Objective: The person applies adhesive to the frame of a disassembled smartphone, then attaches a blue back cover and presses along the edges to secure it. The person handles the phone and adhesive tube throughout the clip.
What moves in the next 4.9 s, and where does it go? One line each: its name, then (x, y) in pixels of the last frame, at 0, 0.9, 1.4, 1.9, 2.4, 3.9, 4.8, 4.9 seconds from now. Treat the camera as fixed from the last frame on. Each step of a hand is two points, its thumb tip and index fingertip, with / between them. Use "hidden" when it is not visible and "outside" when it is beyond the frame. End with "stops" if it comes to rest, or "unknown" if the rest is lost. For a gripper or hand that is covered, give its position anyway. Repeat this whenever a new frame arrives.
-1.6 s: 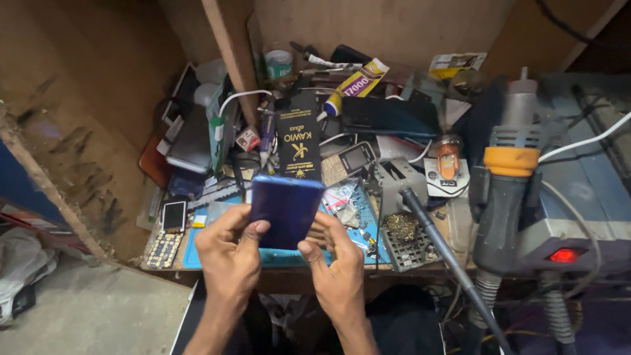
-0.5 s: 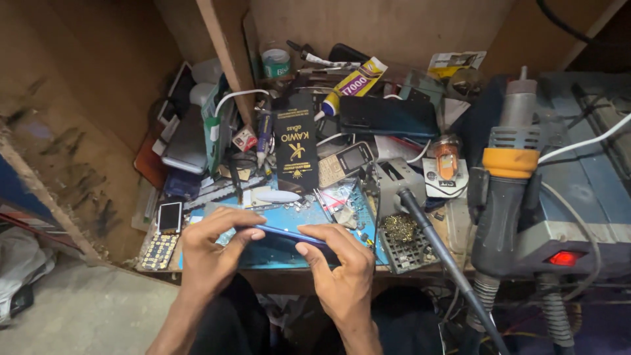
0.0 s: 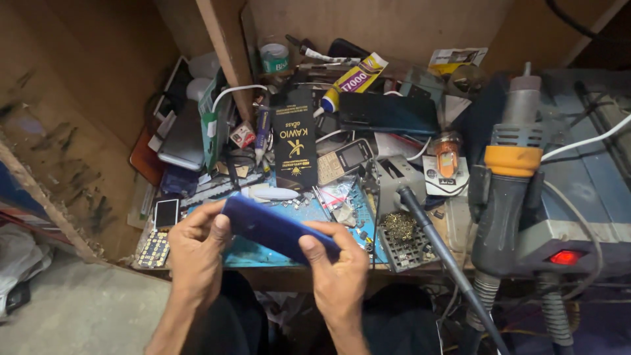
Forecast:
blue smartphone: (280, 230) (271, 227) (276, 229) (275, 224) (274, 228) (271, 226) (267, 227) (266, 228)
left hand: (226, 216)/(234, 202) (228, 221)/(237, 218) (250, 224)/(248, 213) (234, 223)/(241, 207) (224, 221)/(241, 222) (216, 202)/(232, 190) (231, 218)/(228, 204) (241, 209)/(233, 205)

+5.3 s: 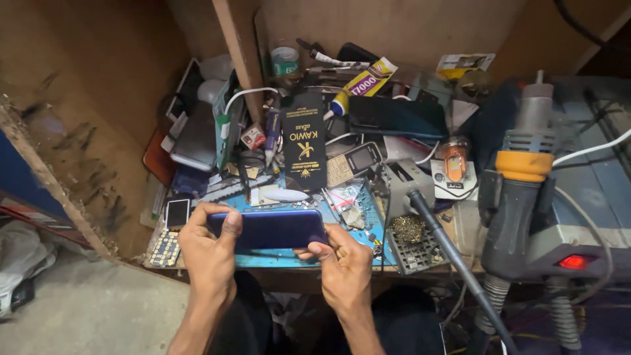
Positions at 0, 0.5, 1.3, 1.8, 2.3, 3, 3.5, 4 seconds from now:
blue smartphone: (268, 230) (270, 224) (294, 225) (296, 225) (294, 225) (285, 225) stops
left hand: (241, 211)/(234, 213) (242, 209)/(233, 211) (271, 213)/(261, 212) (274, 214)/(264, 213) (272, 215)/(261, 215) (264, 219)/(254, 206) (229, 211)/(241, 213) (223, 212)/(243, 202)
right hand: (308, 238)/(307, 228) (320, 231)/(309, 221) (308, 322)/(298, 299) outside/(289, 354) (330, 245)/(328, 222) (309, 230)/(312, 220) (302, 228)/(314, 205) (309, 225)/(314, 210)

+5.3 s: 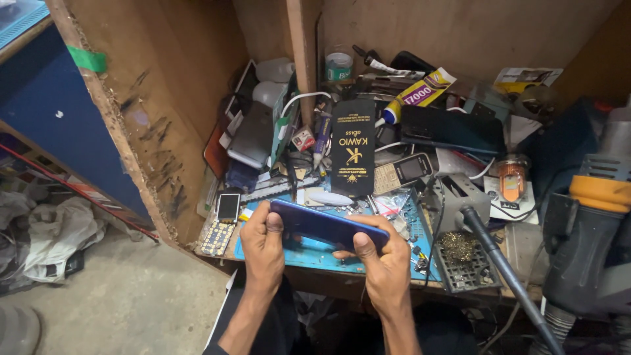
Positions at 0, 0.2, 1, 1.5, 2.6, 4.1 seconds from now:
left hand: (276, 211)/(288, 221) (278, 213)/(294, 218) (278, 209)/(296, 216) (282, 212)/(296, 216) (290, 209)/(291, 188) (331, 240)/(322, 228)
right hand: (357, 232)/(350, 218) (361, 233)/(355, 224) (365, 231)/(355, 228) (365, 235)/(358, 219) (357, 233)/(360, 231) (345, 241)/(343, 231)

